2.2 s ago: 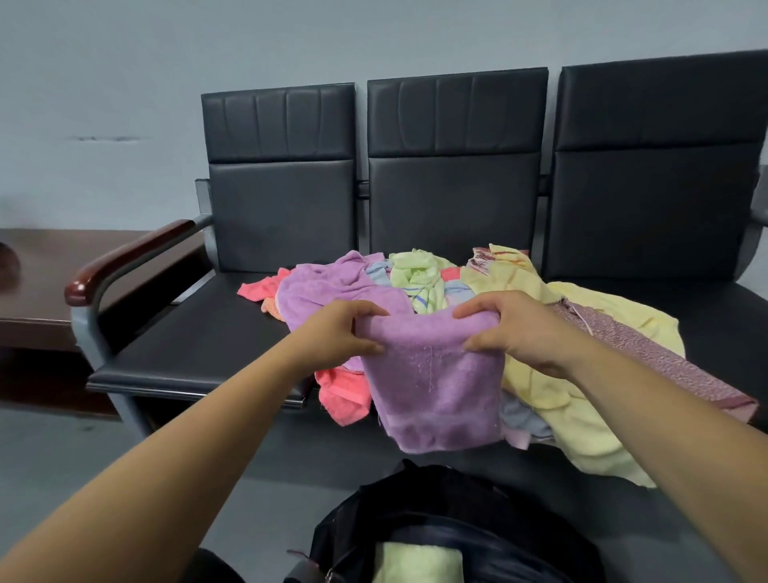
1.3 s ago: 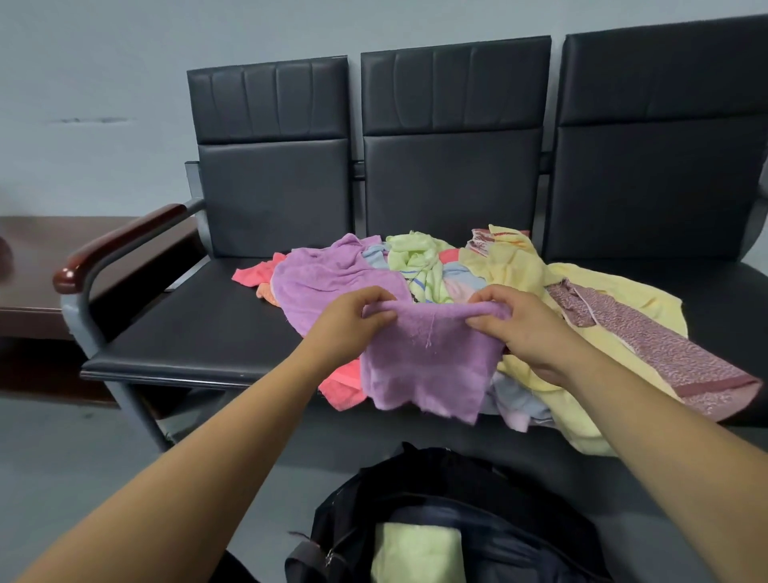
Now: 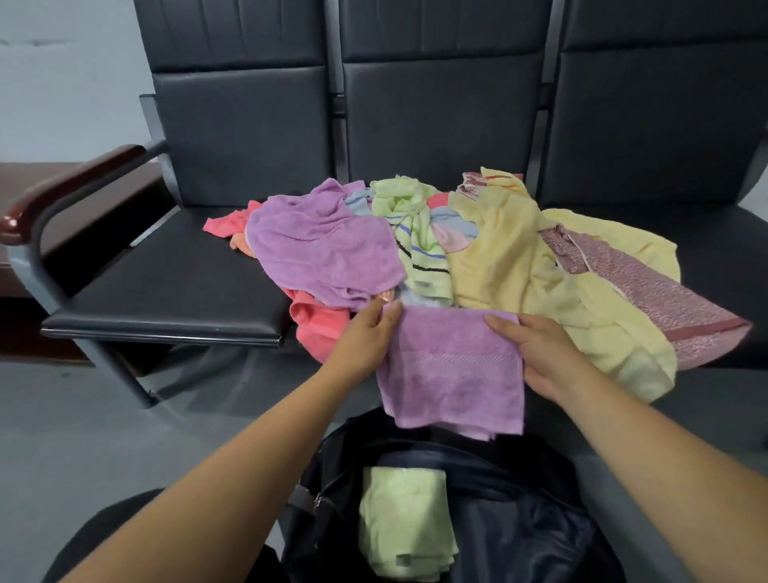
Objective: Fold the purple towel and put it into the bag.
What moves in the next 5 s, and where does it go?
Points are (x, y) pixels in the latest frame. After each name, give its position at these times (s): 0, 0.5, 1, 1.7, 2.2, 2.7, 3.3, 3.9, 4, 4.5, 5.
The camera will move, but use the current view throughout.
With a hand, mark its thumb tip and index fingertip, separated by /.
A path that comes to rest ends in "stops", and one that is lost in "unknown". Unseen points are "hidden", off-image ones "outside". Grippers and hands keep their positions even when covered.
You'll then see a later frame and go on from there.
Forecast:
purple towel: (454, 369) (476, 483) (479, 503) (474, 512) (475, 520) (480, 528) (480, 528) hidden hidden hidden hidden
purple towel: (324, 244) (324, 244) (324, 244) (324, 244) (324, 244) (324, 244) (322, 238) (330, 238) (317, 236) (294, 219) (334, 188)
left hand: (399, 300)/(398, 319) (442, 436)/(437, 453) (447, 489)/(434, 462) (456, 540)/(453, 494) (460, 545)/(446, 503) (416, 355)/(412, 355) (372, 290)/(366, 281) (354, 164)/(354, 172) (341, 159)/(346, 167) (303, 171)/(284, 141) (223, 129)/(225, 150)
right hand: (485, 321)/(481, 322) (503, 464)/(511, 469) (499, 505)/(511, 501) (498, 536)/(490, 497) (502, 539)/(500, 508) (460, 347)/(466, 354) (435, 269)/(449, 243) (371, 190)/(363, 158) (366, 180)/(354, 131) (332, 87)/(304, 91) (497, 88)/(481, 98)

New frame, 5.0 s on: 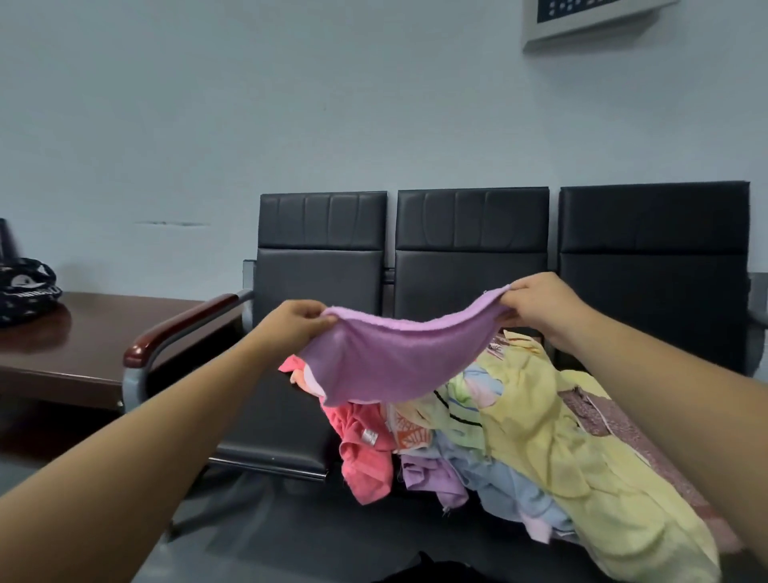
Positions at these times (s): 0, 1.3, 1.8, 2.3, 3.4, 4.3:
purple towel: (398, 355) (422, 365) (457, 424) (488, 448) (472, 441) (454, 432)
left hand: (339, 320)/(336, 331) (361, 191)/(375, 189) (363, 279)/(374, 274) (439, 287)/(428, 293) (414, 322)/(400, 334) (437, 298)/(433, 308)
right hand: (510, 308)/(501, 310) (589, 190)/(570, 196) (581, 245)/(566, 244) (498, 268)/(482, 268) (513, 310)/(521, 317) (523, 273)/(521, 275)

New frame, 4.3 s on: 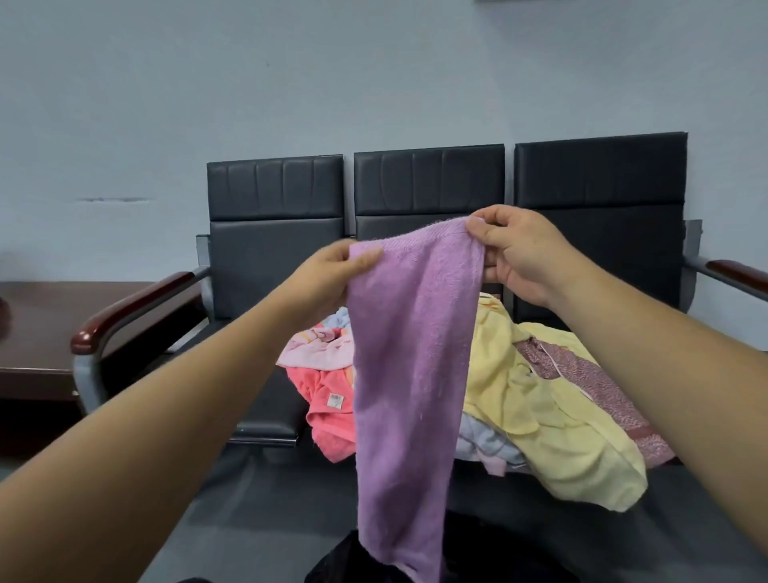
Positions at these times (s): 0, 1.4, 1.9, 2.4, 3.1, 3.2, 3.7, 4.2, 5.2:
purple towel: (410, 385) (418, 424) (447, 430) (432, 439) (437, 438) (435, 439) (429, 445) (436, 441) (430, 417)
left hand: (382, 255)/(380, 266) (412, 306)/(419, 316) (409, 367)/(407, 372) (406, 368)/(412, 365) (397, 382)/(397, 390) (395, 373)/(404, 379) (383, 376)/(383, 385) (394, 389)/(395, 391) (383, 373)/(389, 356)
right hand: (465, 226)/(462, 228) (464, 297)/(433, 349) (460, 350)/(457, 348) (487, 380)/(487, 393) (471, 369)/(460, 369) (474, 368)/(458, 364) (470, 361)/(455, 366) (465, 386)/(456, 383) (470, 367)/(469, 357)

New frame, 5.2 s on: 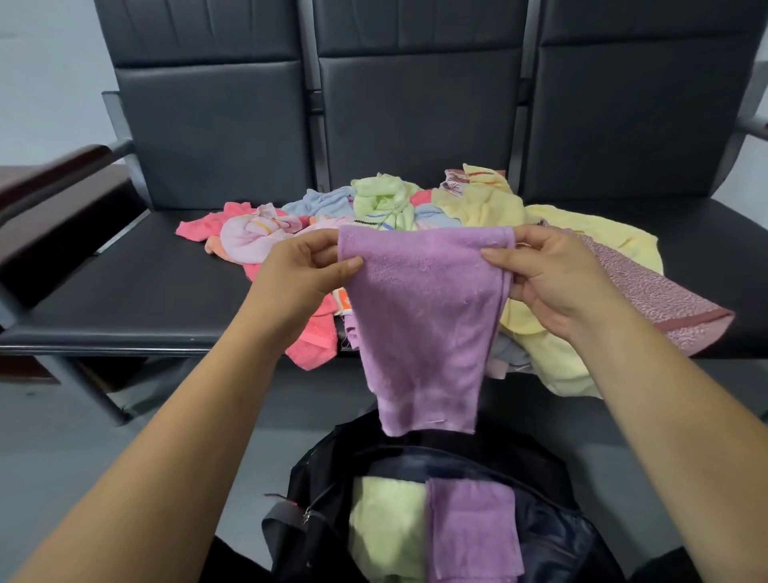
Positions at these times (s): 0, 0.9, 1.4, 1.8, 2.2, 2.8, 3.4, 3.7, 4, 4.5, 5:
purple towel: (425, 322) (424, 314) (423, 312) (435, 295) (444, 365) (439, 302) (446, 236) (448, 304) (434, 250) (438, 279) (452, 372)
left hand: (359, 266)/(366, 242) (343, 235)/(349, 241) (345, 230)/(349, 229) (383, 283)/(361, 182) (400, 317)/(407, 279) (374, 200)/(378, 206) (379, 201)/(379, 196) (381, 206)/(374, 201) (369, 230)/(370, 193) (367, 201)/(360, 225) (396, 315)/(393, 330)
right hand: (482, 254)/(483, 240) (485, 234)/(483, 223) (490, 229)/(495, 217) (449, 286)/(480, 186) (456, 287)/(452, 274) (484, 201)/(482, 193) (485, 201)/(487, 193) (487, 202)/(484, 198) (464, 246)/(463, 202) (484, 214)/(484, 211) (486, 329)/(485, 327)

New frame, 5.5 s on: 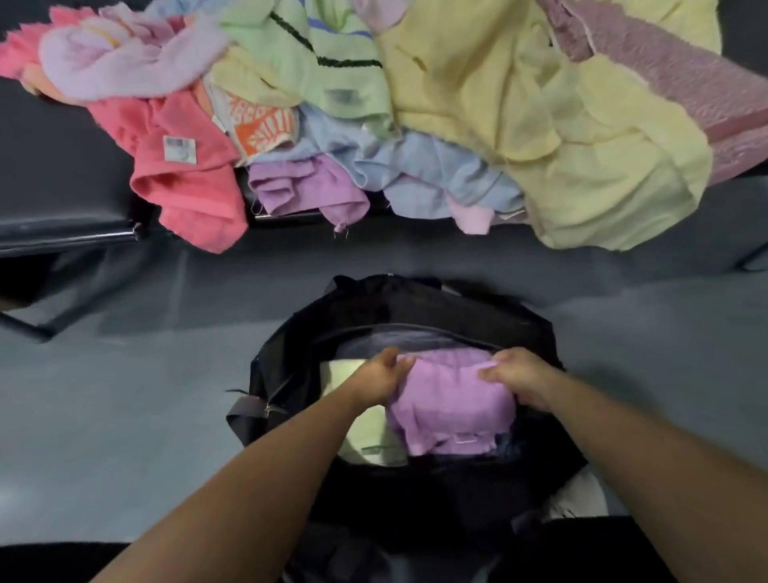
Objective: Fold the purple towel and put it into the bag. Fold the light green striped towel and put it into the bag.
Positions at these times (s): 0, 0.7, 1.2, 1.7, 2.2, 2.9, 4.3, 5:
light green striped towel: (314, 54) (314, 54) (314, 54) (314, 54) outside outside hidden outside
left hand: (413, 354)/(403, 367) (421, 385)/(409, 386) (402, 332)/(397, 340) (259, 92)/(265, 77) (238, 59)/(248, 96) outside unknown
right hand: (475, 376)/(485, 376) (477, 375)/(486, 379) (460, 328)/(466, 330) (427, 77)/(426, 78) outside/(341, 1) outside unknown

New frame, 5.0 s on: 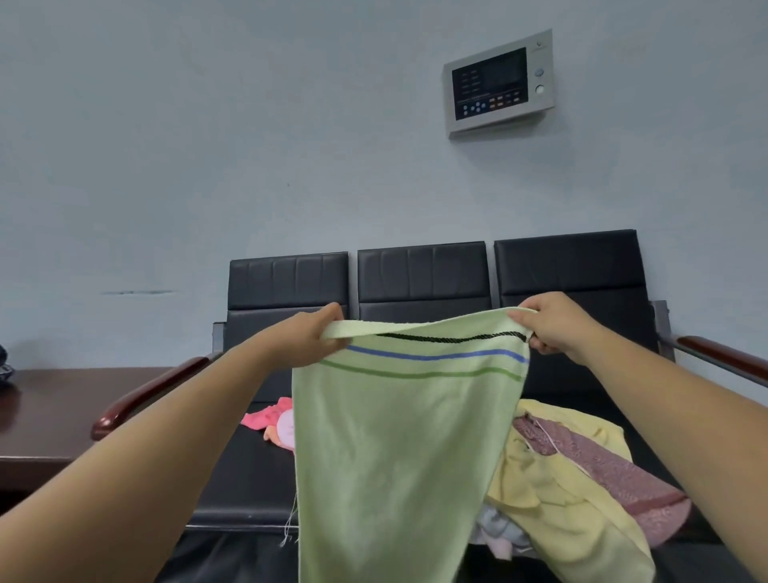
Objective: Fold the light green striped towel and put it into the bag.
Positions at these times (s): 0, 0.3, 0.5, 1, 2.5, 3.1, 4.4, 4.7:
light green striped towel: (402, 439) (423, 451) (442, 465) (424, 476) (419, 469) (432, 465) (440, 504) (429, 511)
left hand: (349, 340)/(335, 336) (339, 349)/(347, 355) (362, 346)/(369, 343) (409, 345)/(408, 350) (373, 340)/(376, 350) (407, 419)/(415, 413) (421, 423)/(430, 421) (404, 416)/(413, 418)
right hand: (512, 313)/(520, 330) (509, 324)/(505, 323) (480, 322)/(478, 322) (432, 348)/(424, 351) (449, 348)/(442, 345) (455, 352)/(445, 350) (468, 412)/(449, 412) (454, 440)/(440, 432)

